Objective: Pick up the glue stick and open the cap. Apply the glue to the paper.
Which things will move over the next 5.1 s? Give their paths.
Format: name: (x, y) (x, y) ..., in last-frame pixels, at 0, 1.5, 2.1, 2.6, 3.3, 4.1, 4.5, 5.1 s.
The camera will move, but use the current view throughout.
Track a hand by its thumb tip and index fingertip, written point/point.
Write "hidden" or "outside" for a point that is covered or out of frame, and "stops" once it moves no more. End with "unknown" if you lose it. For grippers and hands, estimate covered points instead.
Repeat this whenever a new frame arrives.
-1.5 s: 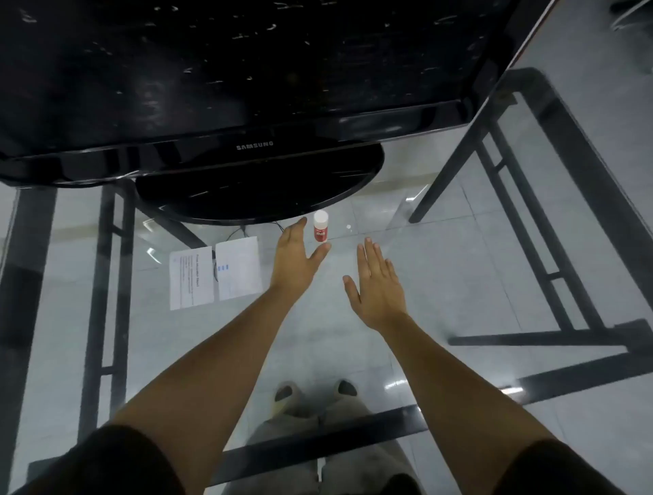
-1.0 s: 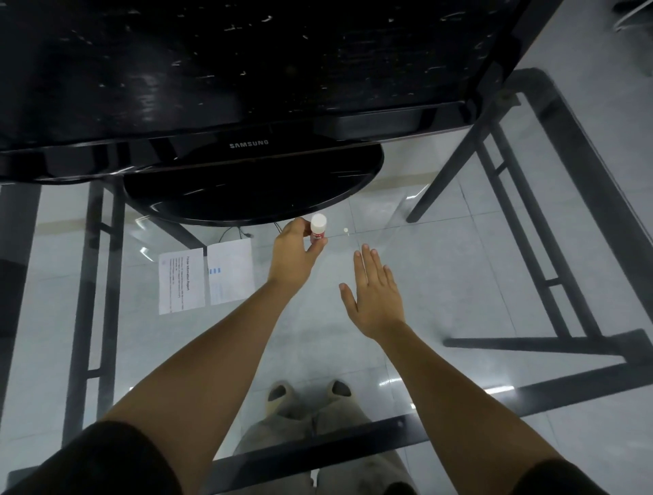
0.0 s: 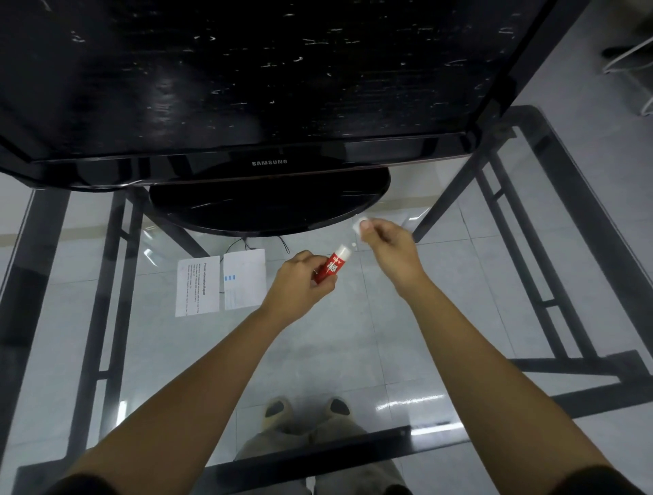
red and white glue stick: (331, 265) (307, 253) (298, 249) (294, 252) (282, 266) (276, 271) (279, 267) (273, 264)
left hand: (334, 276)/(328, 266) (313, 264)/(289, 249) (271, 268)/(277, 266) (271, 276)/(277, 270) (271, 291)/(259, 279) (245, 293)/(253, 287) (244, 293)/(259, 278) (243, 290)/(251, 273)
right hand: (364, 222)/(359, 222) (314, 240)/(313, 254) (309, 236)/(299, 245) (301, 238)/(292, 244) (295, 249)/(286, 256) (285, 254)/(275, 266) (289, 250)/(279, 260) (282, 250)/(274, 258)

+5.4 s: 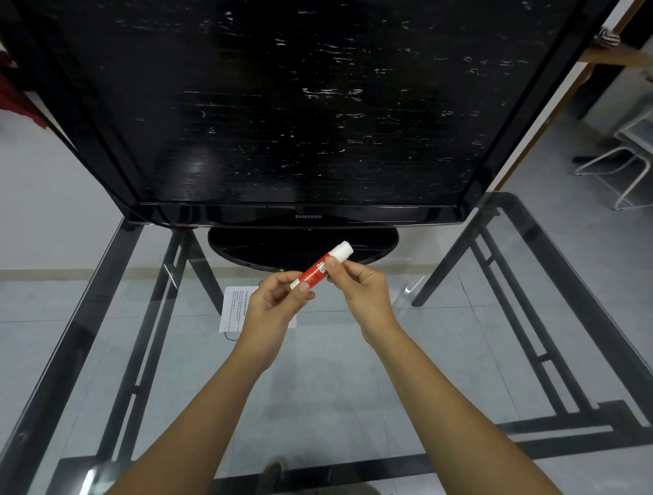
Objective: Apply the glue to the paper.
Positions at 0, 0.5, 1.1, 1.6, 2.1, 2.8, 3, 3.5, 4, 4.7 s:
red and white glue stick: (320, 268) (251, 262) (240, 263) (257, 274) (280, 311) (284, 319) (298, 320) (302, 320) (308, 317) (310, 309)
paper sheet with blue marks: (293, 322) (293, 322) (271, 298) (294, 301) (319, 322) stops
left hand: (303, 284)/(304, 274) (239, 279)/(240, 273) (228, 279)/(227, 275) (246, 289)/(247, 285) (268, 318)/(270, 312) (294, 319)/(285, 309) (308, 328)/(303, 314) (309, 328)/(305, 318) (316, 331)/(313, 322) (315, 318)/(313, 309)
right hand: (326, 260)/(320, 265) (285, 300)/(298, 291) (281, 319)/(297, 298) (309, 319)/(308, 307) (327, 342)/(329, 323) stops

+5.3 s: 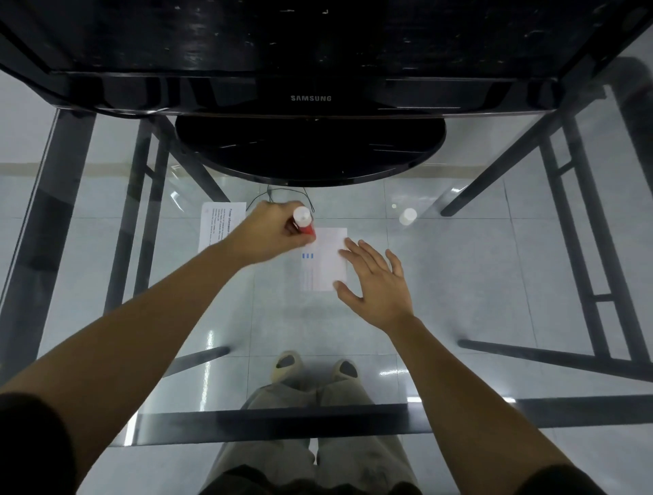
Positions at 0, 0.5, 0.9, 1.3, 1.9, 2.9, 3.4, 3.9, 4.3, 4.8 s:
red and white glue stick: (305, 223) (317, 250) (315, 239) (307, 208) (321, 218) (336, 224) (336, 209) (342, 215) (317, 234) (327, 264)
left hand: (313, 238)/(307, 224) (322, 263)/(318, 250) (322, 259)/(319, 244) (317, 226)/(311, 213) (328, 240)/(323, 224) (341, 236)/(337, 218) (344, 225)/(339, 205) (348, 230)/(343, 213) (326, 254)/(323, 239) (333, 281)/(332, 263)

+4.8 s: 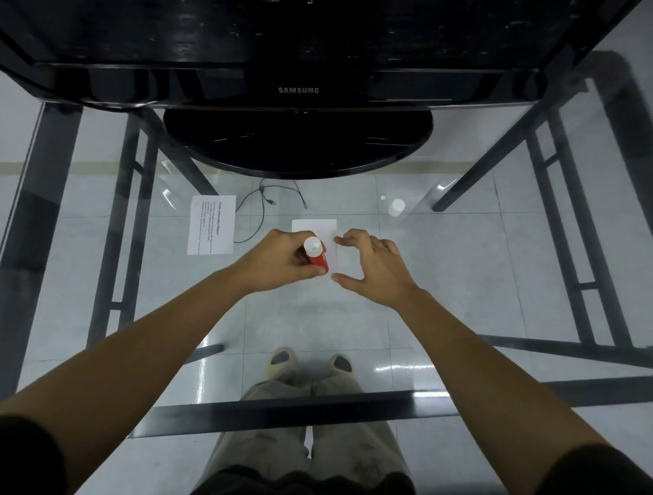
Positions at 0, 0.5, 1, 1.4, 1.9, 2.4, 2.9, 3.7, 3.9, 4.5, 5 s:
red and white glue stick: (316, 254) (317, 247) (317, 225) (315, 225) (322, 239) (309, 232) (305, 247) (273, 224) (277, 245) (358, 187) (379, 187)
left hand: (323, 271)/(322, 254) (324, 262)/(322, 247) (327, 242)/(320, 226) (327, 240)/(321, 225) (330, 251)/(323, 237) (320, 248)/(312, 235) (311, 258)/(310, 243) (286, 240)/(282, 226) (277, 248)/(272, 244) (362, 206)/(356, 184) (382, 202)/(376, 182)
right hand: (332, 276)/(344, 237) (332, 276)/(342, 235) (332, 276)/(343, 234) (331, 276)/(342, 233) (331, 276)/(342, 234) (332, 277)/(342, 234) (332, 277)/(341, 235) (335, 275)/(334, 246) (335, 274)/(332, 247) (367, 254)/(393, 227) (367, 253)/(392, 227)

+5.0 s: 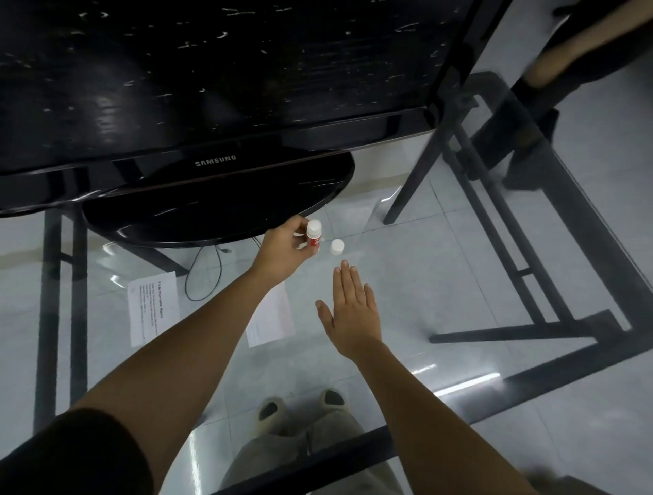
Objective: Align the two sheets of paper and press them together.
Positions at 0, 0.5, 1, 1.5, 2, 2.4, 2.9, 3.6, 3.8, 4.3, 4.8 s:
paper sheet with blue marks: (269, 315) (269, 315) (269, 315) (261, 309) (289, 293) (312, 289) (310, 288) (252, 297) (251, 300) (254, 324) (257, 307)
paper sheet with black text: (153, 308) (153, 308) (150, 310) (174, 318) (205, 324) (249, 315) (252, 318) (228, 367) (228, 367) (228, 367) hidden
left hand: (320, 247)/(311, 229) (264, 269)/(253, 239) (153, 336)/(142, 316) (182, 344)/(177, 329) (200, 341)/(197, 322) (248, 325)/(242, 307) (252, 309)/(246, 295) (236, 282)/(237, 288) (224, 290)/(229, 295) (233, 313)/(235, 315) (235, 301)/(227, 289)
right hand: (318, 299)/(337, 266) (320, 297)/(337, 266) (266, 332)/(296, 297) (268, 333)/(292, 292) (306, 311)/(304, 311) (324, 309)/(324, 299) (320, 308)/(320, 287) (238, 339)/(253, 301) (289, 291)/(291, 278) (278, 314)/(278, 313) (280, 300)/(282, 298)

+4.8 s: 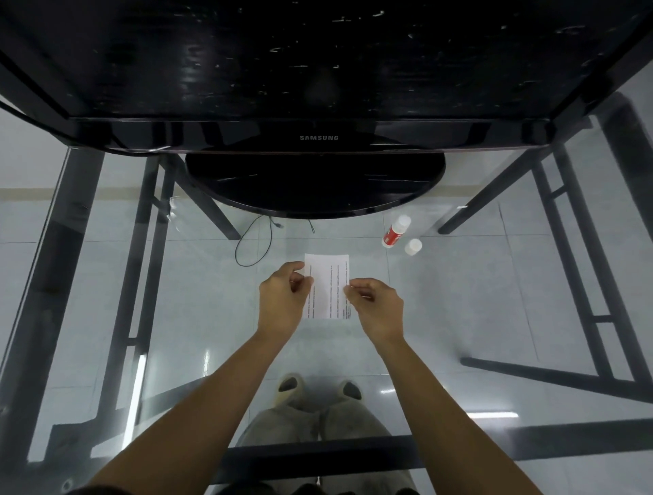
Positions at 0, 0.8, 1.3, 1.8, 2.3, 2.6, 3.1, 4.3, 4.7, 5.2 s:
left hand: (307, 276)/(300, 264) (307, 277)/(300, 266) (309, 278)/(301, 267) (308, 278)/(304, 261) (309, 278)/(305, 260) (322, 283)/(310, 252) (322, 285)/(309, 251) (315, 337)/(312, 299) (311, 335)/(322, 302) (307, 308)/(324, 282)
right hand: (347, 286)/(349, 284) (350, 283)/(350, 282) (350, 282)/(351, 281) (345, 284)/(358, 263) (336, 295)/(343, 259) (337, 295)/(344, 260) (339, 294)/(343, 259) (339, 293)/(344, 260) (339, 295)/(344, 260) (337, 299)/(346, 260)

